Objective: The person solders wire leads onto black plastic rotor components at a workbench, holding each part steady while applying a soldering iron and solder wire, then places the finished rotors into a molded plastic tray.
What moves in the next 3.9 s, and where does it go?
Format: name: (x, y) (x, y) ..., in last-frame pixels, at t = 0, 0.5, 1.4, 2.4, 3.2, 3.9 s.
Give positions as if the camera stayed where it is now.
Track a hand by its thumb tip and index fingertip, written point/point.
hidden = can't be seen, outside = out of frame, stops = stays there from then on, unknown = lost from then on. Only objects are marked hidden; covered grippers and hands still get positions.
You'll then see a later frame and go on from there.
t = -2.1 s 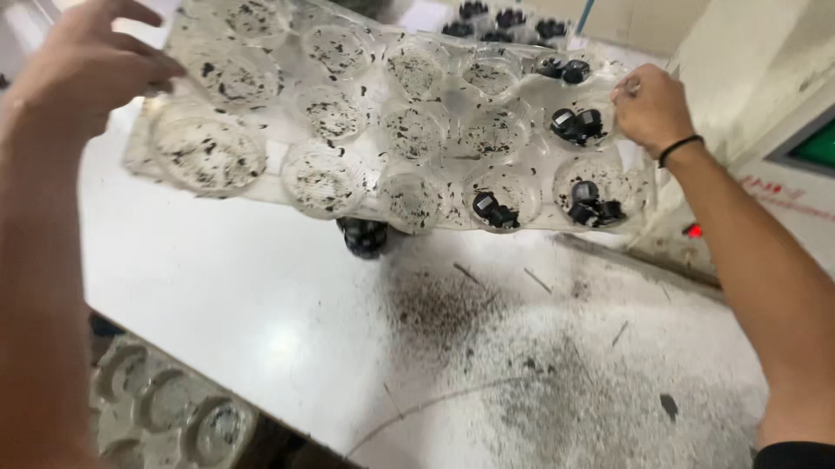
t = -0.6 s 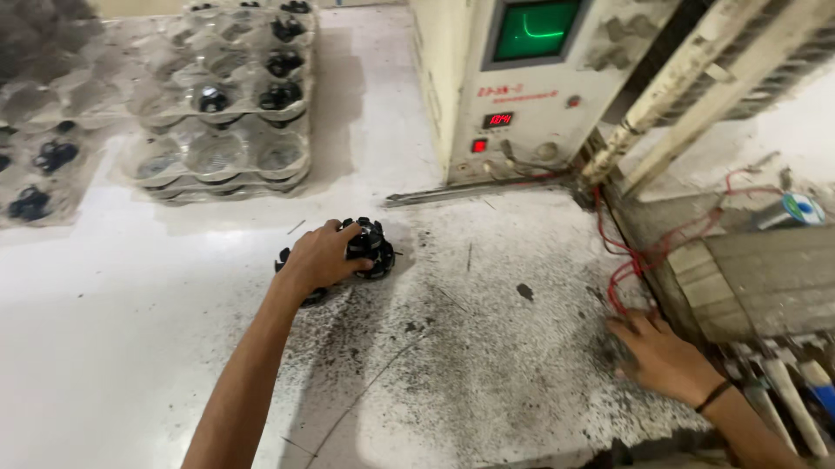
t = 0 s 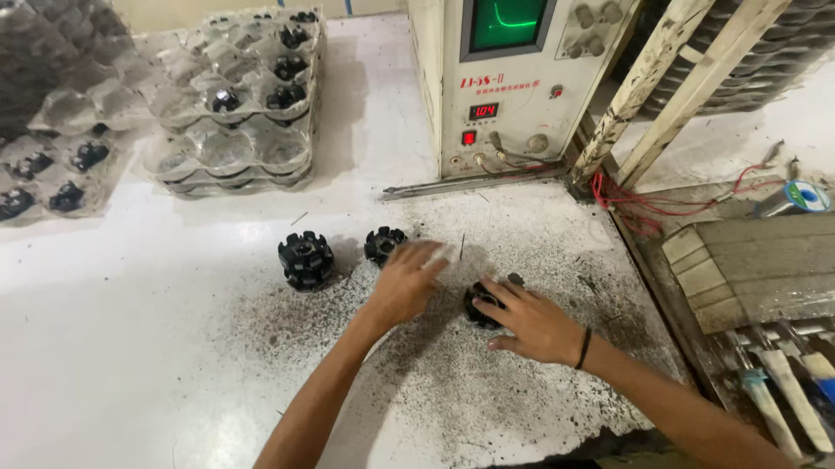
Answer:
black rotor: (487, 301) (475, 242) stops
black rotor: (484, 311) (483, 320) (497, 286) stops
black rotor: (385, 246) (385, 246) (489, 359) (448, 317) (512, 340) (512, 340)
black rotor: (304, 253) (304, 253) (304, 253) (309, 258) (426, 272) (426, 272)
black rotor: (307, 264) (307, 264) (307, 264) hidden (444, 341) (457, 387)
black rotor: (309, 276) (309, 276) (309, 276) hidden (313, 272) (442, 322)
left hand: (443, 282)/(455, 258) (492, 346)/(481, 317) (501, 401)/(491, 359) (365, 273)/(338, 251) (341, 278)/(318, 267) (439, 358)/(439, 330)
right hand: (487, 346)/(477, 300) (486, 270)/(478, 248) (505, 340)/(490, 324) (450, 353)/(459, 324) (455, 377)/(461, 346) (463, 427)/(469, 393)

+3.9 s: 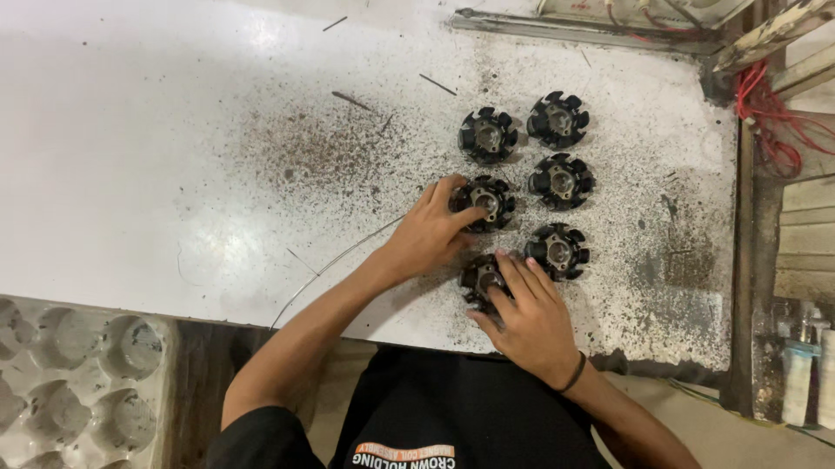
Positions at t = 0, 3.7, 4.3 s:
thin solder wire: (334, 262) (338, 330) (345, 338)
left hand: (469, 241)/(478, 212) (414, 289)/(423, 279) (419, 311)/(431, 300)
right hand: (476, 314)/(491, 285) outside (679, 326)/(695, 311)

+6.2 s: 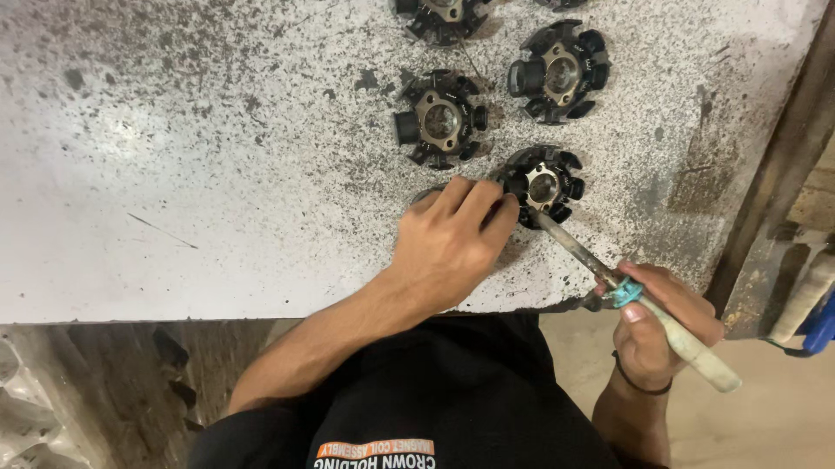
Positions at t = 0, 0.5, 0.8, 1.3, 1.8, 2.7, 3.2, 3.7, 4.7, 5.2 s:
thin solder wire: hidden hidden hidden (359, 287) (366, 285) (381, 254) (383, 260) (294, 277) (290, 293) hidden
soldering iron with white handle and teal collar: (635, 298) (638, 289) (689, 260) (674, 171) (684, 142) (709, 41) outside (601, 91) (635, 98) (565, 215)
left hand: (492, 219)/(505, 197) (501, 227)/(519, 201) (489, 220)/(524, 196) (497, 106)/(514, 90) (513, 104)/(532, 84) outside outside (395, 28)/(425, 7) (399, 57)/(410, 51) (395, 141)/(417, 131)
right hand: (633, 308)/(630, 267) (625, 288)/(635, 252) (682, 249)/(671, 216) (675, 171)/(667, 137) (673, 138)/(665, 107) (715, 36)/(713, 6) outside (603, 86)/(603, 54) (621, 92)/(608, 69) (555, 218)/(566, 184)

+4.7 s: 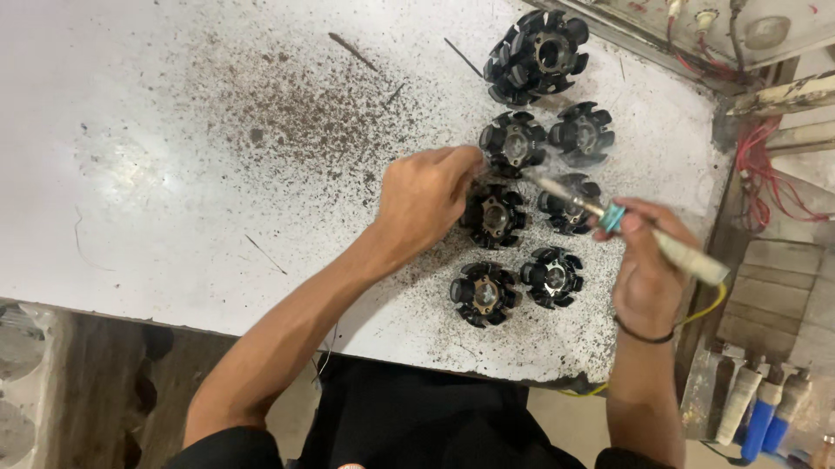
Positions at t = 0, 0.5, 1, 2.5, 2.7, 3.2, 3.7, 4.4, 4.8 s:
black rotor: (548, 50) (548, 50) (548, 50) (548, 50) (548, 50) (548, 50) (472, 22) (424, 156) (450, 135)
black rotor: (530, 65) (530, 65) (530, 65) (530, 65) (530, 65) (530, 65) (466, 45) (285, 96) (285, 96)
black rotor: (513, 81) (513, 81) (513, 81) (513, 81) (513, 81) (513, 81) (469, 70) (318, 124) (318, 124)
thin solder wire: (335, 332) hidden hidden (353, 333) (360, 331) (394, 317) stops
soldering iron with white handle and teal collar: (626, 225) (574, 298) (586, 262) (552, 332) (591, 316) (646, 293) (628, 289) (636, 291) (639, 289)
left hand: (468, 172)/(475, 170) (455, 225)/(472, 221) (469, 233)/(479, 225) (459, 312)/(474, 293) (434, 304)/(452, 294) (618, 20)/outside (498, 71)/(469, 29) (433, 192)/(408, 153) (397, 147)/(379, 103)
right hand: (619, 220)/(609, 206) (568, 298)/(575, 276) (576, 265)/(580, 246) (551, 329)/(557, 311) (589, 308)/(586, 287) (657, 291)/(659, 277) (639, 288)/(643, 273) (651, 290)/(645, 275) (649, 291)/(645, 278)

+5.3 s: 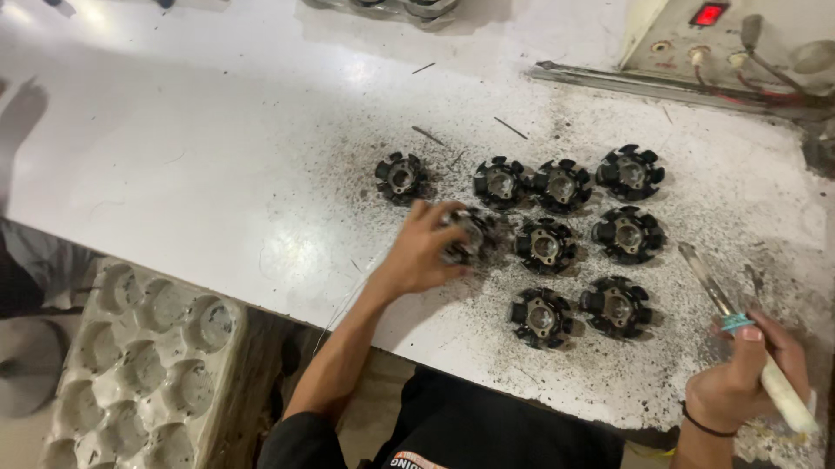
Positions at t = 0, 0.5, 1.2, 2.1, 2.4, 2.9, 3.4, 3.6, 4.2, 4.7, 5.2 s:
black rotor: (466, 236) (486, 241) stops
black rotor: (401, 176) (403, 183) (481, 303) stops
thin solder wire: (350, 294) (350, 294) (350, 294) (355, 245) (337, 247) hidden hidden hidden hidden hidden hidden
soldering iron with white handle and teal collar: (742, 331) (744, 327) (746, 329) (588, 385) (569, 390) (547, 379) (577, 349) (577, 316) (570, 303) (563, 266) (601, 224)
left hand: (469, 272)/(463, 241) (426, 211)/(405, 194) (492, 347)/(482, 309) (438, 307)/(456, 290) (448, 322)/(455, 304) (459, 330)/(465, 314) (430, 306)/(436, 295) (437, 261)/(449, 242) (469, 262)/(474, 251) (473, 261)/(478, 246) (475, 181)/(486, 165)
right hand: (748, 335)/(746, 325) (748, 336)/(748, 321) (754, 335)/(751, 323) (587, 389)/(594, 364) (565, 391)/(571, 367) (540, 373)/(548, 357) (578, 342)/(576, 323) (590, 333)/(591, 302) (578, 311)/(581, 286) (575, 271)/(570, 251) (612, 233)/(609, 205)

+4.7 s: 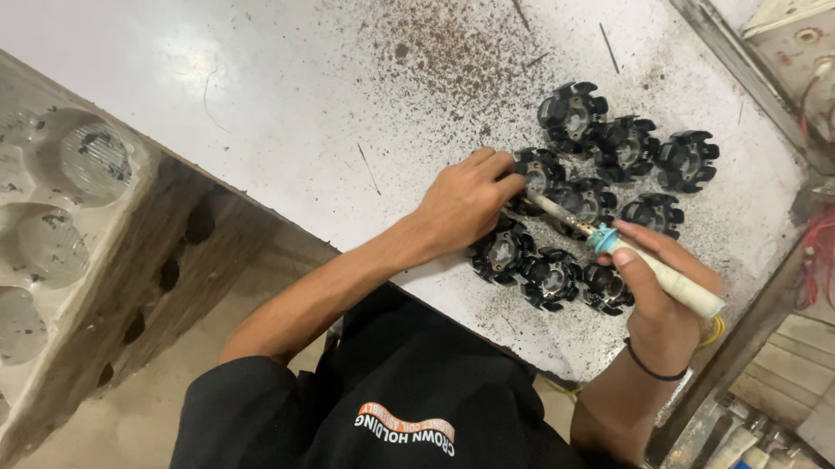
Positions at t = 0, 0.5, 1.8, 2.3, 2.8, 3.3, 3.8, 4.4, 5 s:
soldering iron with white handle and teal collar: (613, 245) (653, 209) (659, 168) (617, 328) (622, 310) (540, 320) (525, 309) (527, 316) (524, 320)
left hand: (500, 195)/(517, 182) (555, 103)/(582, 90) (551, 112)/(565, 106) (455, 225)/(473, 218) (453, 226)/(470, 221) (443, 231)/(469, 226) (467, 238)/(482, 236) (462, 238)/(481, 236) (464, 244)/(479, 240)
right hand: (628, 256)/(626, 232) (662, 224)/(671, 193) (671, 179)/(671, 153) (623, 336)/(636, 316) (620, 320)/(644, 304) (545, 329)/(558, 309) (526, 319)/(537, 304) (529, 329)/(538, 308) (528, 334)/(539, 315)

